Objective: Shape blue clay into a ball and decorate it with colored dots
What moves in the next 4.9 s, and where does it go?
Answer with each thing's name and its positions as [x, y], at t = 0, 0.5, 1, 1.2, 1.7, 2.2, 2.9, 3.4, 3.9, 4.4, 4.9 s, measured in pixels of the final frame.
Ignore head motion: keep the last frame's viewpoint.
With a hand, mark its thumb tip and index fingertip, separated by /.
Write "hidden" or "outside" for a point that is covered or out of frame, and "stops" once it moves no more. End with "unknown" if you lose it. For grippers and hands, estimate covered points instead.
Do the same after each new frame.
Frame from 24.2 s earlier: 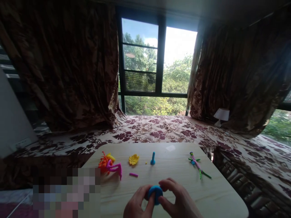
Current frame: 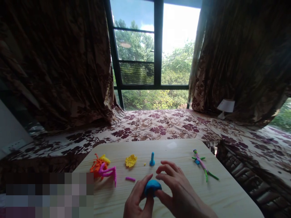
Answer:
blue clay dome: [152, 187] [158, 188] [155, 185] [156, 183] [156, 185] [158, 186] stops
right hand: [159, 189]/[158, 181] [166, 184]/[160, 181] [162, 179]/[157, 178] [162, 179]/[156, 174] [164, 184]/[158, 176] [164, 182]/[158, 177] [164, 183]/[158, 182] [164, 184]/[159, 181] [162, 184]/[156, 182] [164, 186]/[160, 184] [162, 185]/[158, 182]

